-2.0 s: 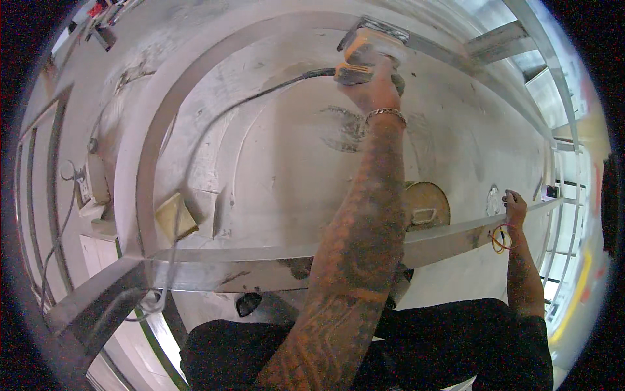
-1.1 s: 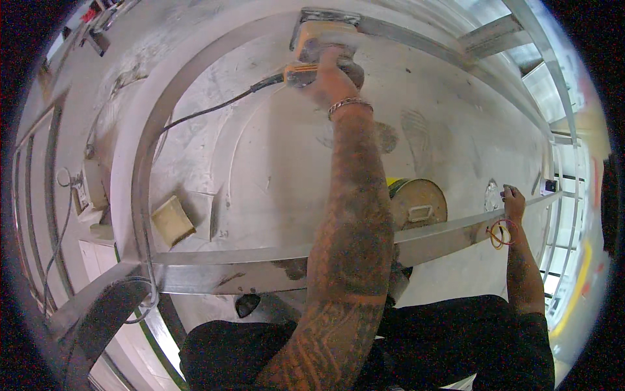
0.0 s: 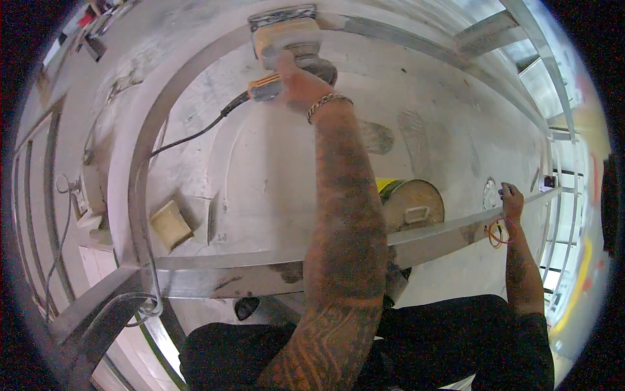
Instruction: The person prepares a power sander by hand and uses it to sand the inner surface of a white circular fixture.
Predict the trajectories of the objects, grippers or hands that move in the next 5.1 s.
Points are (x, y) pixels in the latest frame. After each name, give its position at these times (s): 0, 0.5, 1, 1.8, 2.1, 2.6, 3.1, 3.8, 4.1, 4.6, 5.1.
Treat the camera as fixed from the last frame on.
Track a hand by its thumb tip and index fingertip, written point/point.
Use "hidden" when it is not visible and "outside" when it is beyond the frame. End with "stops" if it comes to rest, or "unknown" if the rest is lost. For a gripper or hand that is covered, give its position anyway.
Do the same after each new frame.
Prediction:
orange corded power sander: hidden hidden (344, 44) (336, 52) (335, 49) (328, 50) (342, 53) (333, 50) (348, 50) (348, 43) (361, 49)

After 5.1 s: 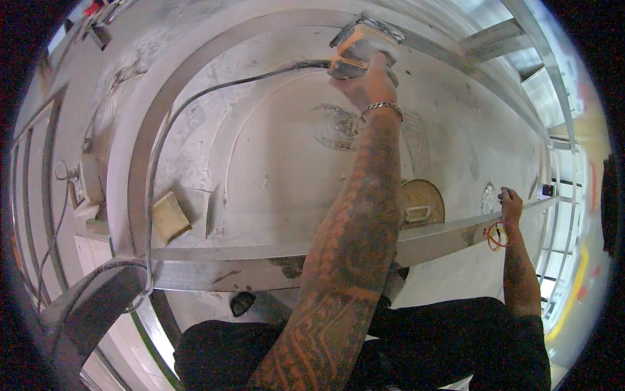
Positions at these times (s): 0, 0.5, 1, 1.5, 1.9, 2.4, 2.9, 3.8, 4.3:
orange corded power sander: (366, 48) (366, 46) (366, 47) (374, 46) (366, 44) (355, 45) (351, 46) (361, 45) (358, 46)
left hand: (378, 52)/(341, 60) (375, 52)/(337, 59) (378, 53)/(340, 59) (382, 52)/(343, 58) (376, 51)/(339, 55) (369, 51)/(332, 56) (361, 52)/(325, 53) (377, 51)/(340, 56) (374, 52)/(337, 55)

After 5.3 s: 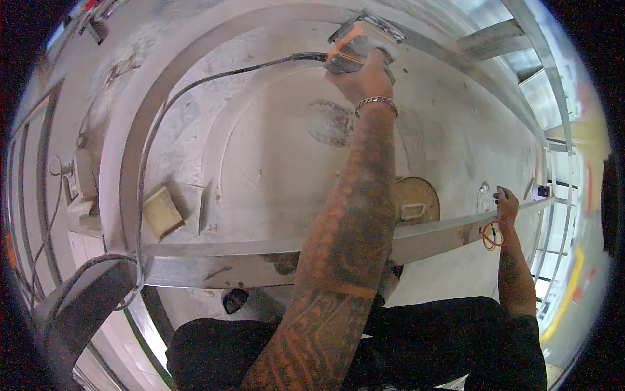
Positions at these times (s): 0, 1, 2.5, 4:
orange corded power sander: (363, 43) (358, 44) (328, 40) (320, 36)
left hand: (372, 50)/(336, 54) (370, 49)/(335, 54) (332, 40)/(298, 51) (324, 36)/(294, 49)

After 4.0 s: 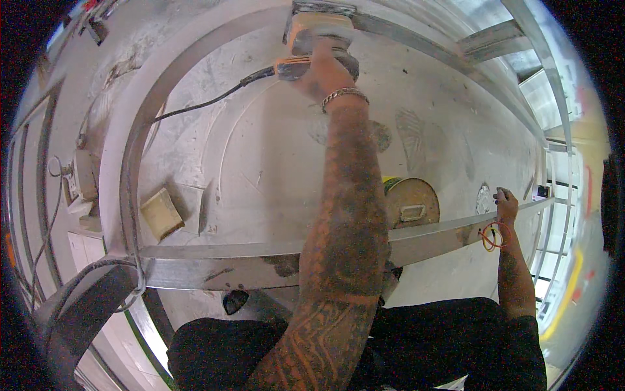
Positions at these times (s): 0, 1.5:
orange corded power sander: (318, 37) (356, 43)
left hand: (322, 37)/(291, 50) (364, 47)/(329, 56)

